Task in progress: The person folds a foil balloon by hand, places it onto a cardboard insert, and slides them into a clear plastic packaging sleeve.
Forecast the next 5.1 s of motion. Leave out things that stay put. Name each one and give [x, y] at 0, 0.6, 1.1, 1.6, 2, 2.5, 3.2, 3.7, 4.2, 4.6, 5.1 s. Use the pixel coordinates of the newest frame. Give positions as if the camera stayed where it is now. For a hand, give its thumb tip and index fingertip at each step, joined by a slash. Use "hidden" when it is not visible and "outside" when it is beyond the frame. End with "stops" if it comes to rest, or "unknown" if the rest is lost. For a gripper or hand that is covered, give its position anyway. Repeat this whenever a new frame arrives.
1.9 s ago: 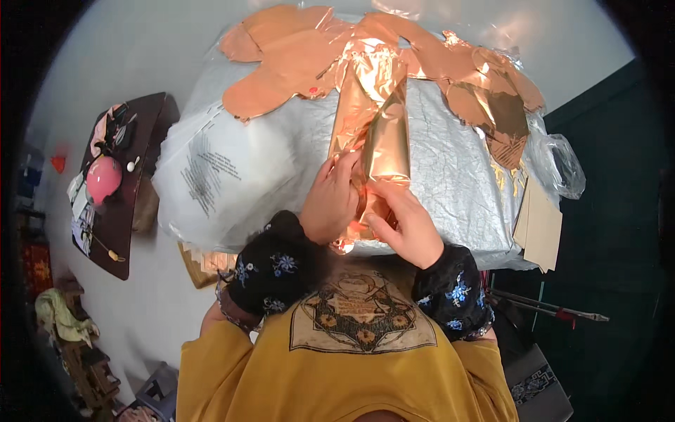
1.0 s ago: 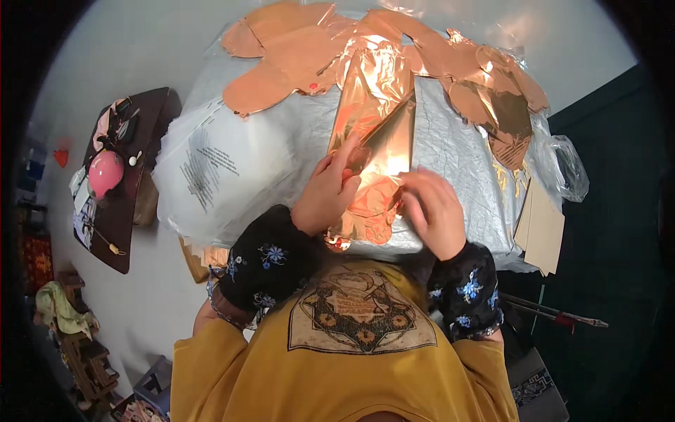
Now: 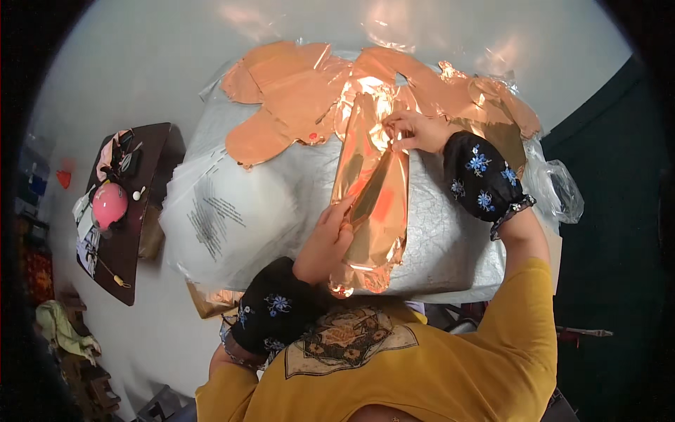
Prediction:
left hand: [348, 227]/[349, 199] [344, 224]/[346, 194] [343, 204]/[344, 181] [340, 204]/[347, 182] [331, 197]/[341, 181] [357, 228]/[364, 197] [363, 234]/[359, 202] [365, 238]/[360, 205] [360, 236]/[361, 205] [355, 231]/[361, 200] [334, 217]/[349, 185]
right hand: [395, 148]/[401, 143] [373, 245]/[370, 192] [359, 268]/[358, 227] [360, 273]/[350, 238] [358, 275]/[348, 242] [358, 275]/[352, 243] [360, 272]/[363, 224] [364, 200]/[368, 164] [371, 168]/[382, 137] [374, 259]/[370, 217] [361, 269]/[366, 222]

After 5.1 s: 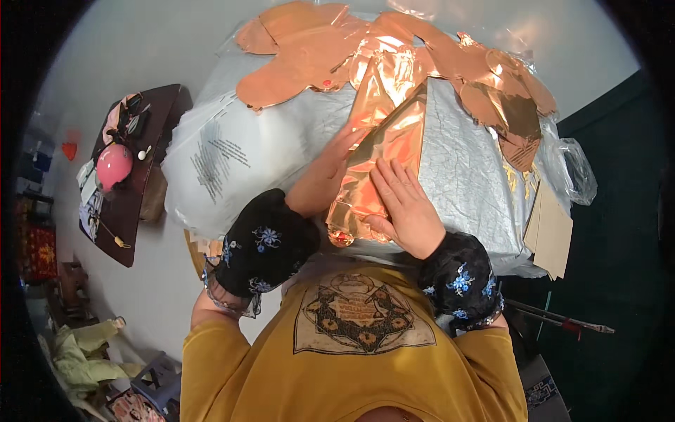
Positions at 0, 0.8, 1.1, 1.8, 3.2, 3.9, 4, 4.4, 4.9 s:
rose-gold foil balloon: [382, 146] [383, 142] [380, 141] [376, 148] [386, 137] [384, 138] [378, 141] [374, 168] [375, 183]
tan cardboard sheet: [552, 232] [552, 232] [552, 232] [552, 232] [553, 228] [548, 229] [547, 225] [433, 139] [392, 124]
left hand: [343, 163]/[360, 130] [354, 197]/[359, 162] [357, 199]/[355, 161] [351, 201]/[353, 163] [347, 198]/[351, 160] [346, 195]/[351, 160] [344, 195]/[348, 159] [355, 200]/[355, 163] [359, 204]/[356, 165]
right hand: [368, 220]/[376, 169] [367, 222]/[368, 175] [378, 193]/[382, 146] [394, 114]/[411, 98] [519, 254]/[532, 238] [530, 246]/[533, 236] [541, 240]/[544, 234] [426, 185]/[426, 166] [379, 146]/[369, 131]

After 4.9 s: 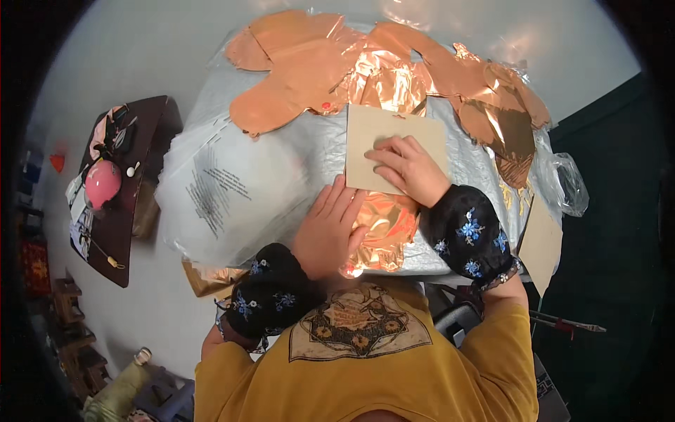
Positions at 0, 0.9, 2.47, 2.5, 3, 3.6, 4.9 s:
rose-gold foil balloon: [380, 211] [379, 208] [384, 207] [385, 207] [381, 205] [387, 204] [386, 146]
tan cardboard sheet: [395, 150] [393, 148] [390, 143] [391, 143] [394, 141] [394, 138] [426, 126]
left hand: [364, 231]/[360, 193] [344, 209]/[339, 175] [346, 197]/[358, 179] [346, 197]/[358, 180] [349, 194]/[354, 177] [350, 189]/[361, 167] [346, 161]/[338, 156]
right hand: [382, 172]/[372, 157] [381, 166]/[364, 151] [380, 160]/[362, 146] [380, 159]/[362, 146] [378, 163]/[363, 145] [379, 159]/[365, 141] [409, 161]/[419, 129]

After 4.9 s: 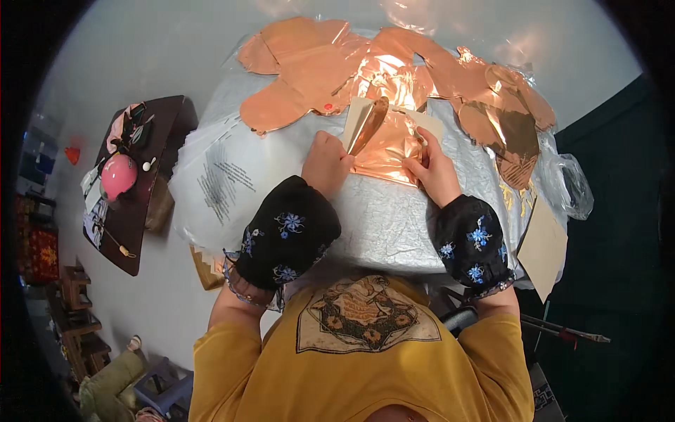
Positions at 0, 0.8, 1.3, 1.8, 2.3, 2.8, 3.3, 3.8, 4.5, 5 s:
rose-gold foil balloon: [386, 146] [383, 143] [384, 141] [382, 138] [383, 135] [385, 133] [388, 142] [390, 142] [395, 104] [396, 100]
tan cardboard sheet: [424, 127] [423, 127] [426, 126] [423, 139] [426, 137] [426, 137] [427, 147] [443, 146] [380, 161] [386, 150]
left hand: [347, 160]/[340, 155] [348, 155]/[337, 151] [352, 154]/[337, 154] [343, 151]/[334, 143] [362, 203]/[352, 164] [379, 206]/[369, 163] [379, 204]/[371, 163] [386, 205]/[374, 163] [382, 206]/[375, 183] [381, 205]/[372, 169]
right hand: [408, 161]/[418, 130] [408, 157]/[416, 133] [412, 157]/[417, 137] [375, 204]/[371, 162] [375, 207]/[373, 162] [379, 206]/[380, 160] [437, 171]/[445, 149] [476, 161]/[476, 160] [380, 167]/[385, 142] [378, 160]/[381, 135]

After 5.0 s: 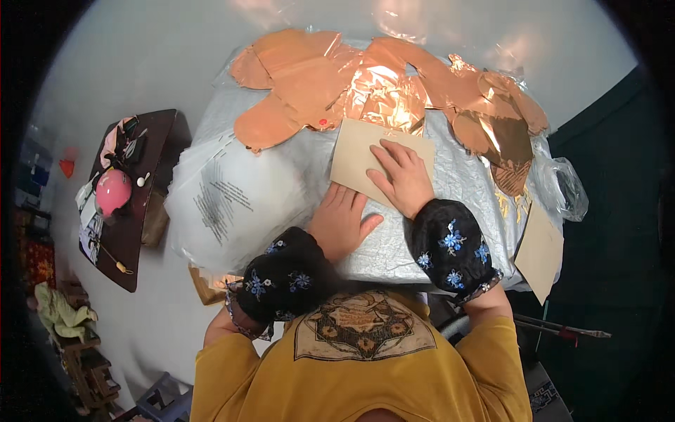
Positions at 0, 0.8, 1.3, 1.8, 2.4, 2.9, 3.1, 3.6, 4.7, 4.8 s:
rose-gold foil balloon: [390, 114] [395, 114] [408, 109] [401, 108] [402, 104] [400, 102] [401, 107] [396, 152] [392, 157] [393, 157]
tan cardboard sheet: [382, 165] [380, 171] [386, 161] [381, 164] [382, 162] [383, 164] [384, 163] [373, 180] [376, 190] [376, 190]
left hand: [379, 220]/[368, 184] [368, 108]/[361, 93] [392, 104]/[385, 106] [385, 118]/[392, 104] [378, 114]/[385, 107] [380, 113]/[386, 107] [381, 114]/[388, 110] [359, 151]/[386, 143] [365, 155]/[380, 133] [367, 153]/[379, 136]
right hand: [374, 174]/[377, 149] [372, 176]/[376, 149] [374, 177]/[379, 149] [372, 177]/[377, 149] [373, 178]/[376, 150] [375, 179]/[376, 151] [374, 179]/[376, 151] [375, 181]/[377, 164] [416, 173]/[422, 170] [432, 157]/[436, 153]

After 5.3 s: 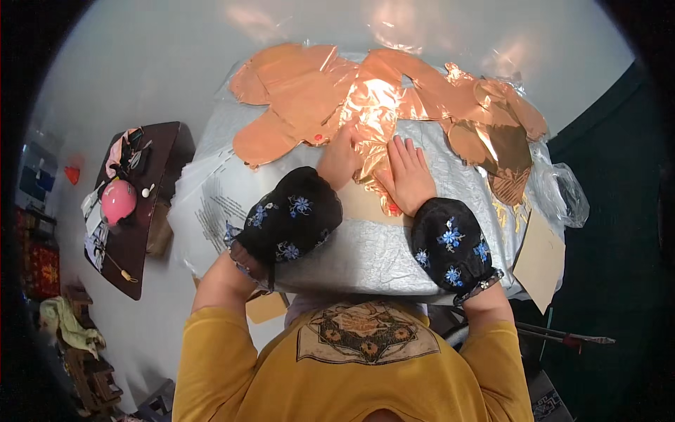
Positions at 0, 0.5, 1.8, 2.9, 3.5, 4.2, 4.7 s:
rose-gold foil balloon: [382, 174] [385, 178] [389, 177] [391, 177] [392, 173] [401, 137] [404, 142]
tan cardboard sheet: [366, 203] [366, 203] [469, 215] [480, 204] [476, 216] [389, 201] [385, 200]
left hand: [359, 150]/[366, 130] [375, 174]/[373, 147] [371, 172]/[371, 143] [382, 180]/[381, 152] [379, 154]/[372, 140] [380, 143]/[378, 134] [383, 147]/[382, 135]
right hand: [380, 172]/[395, 141] [391, 170]/[400, 143] [464, 221]/[473, 184] [415, 173]/[418, 164] [466, 250]/[465, 231] [372, 220]/[378, 194] [371, 210]/[377, 180]

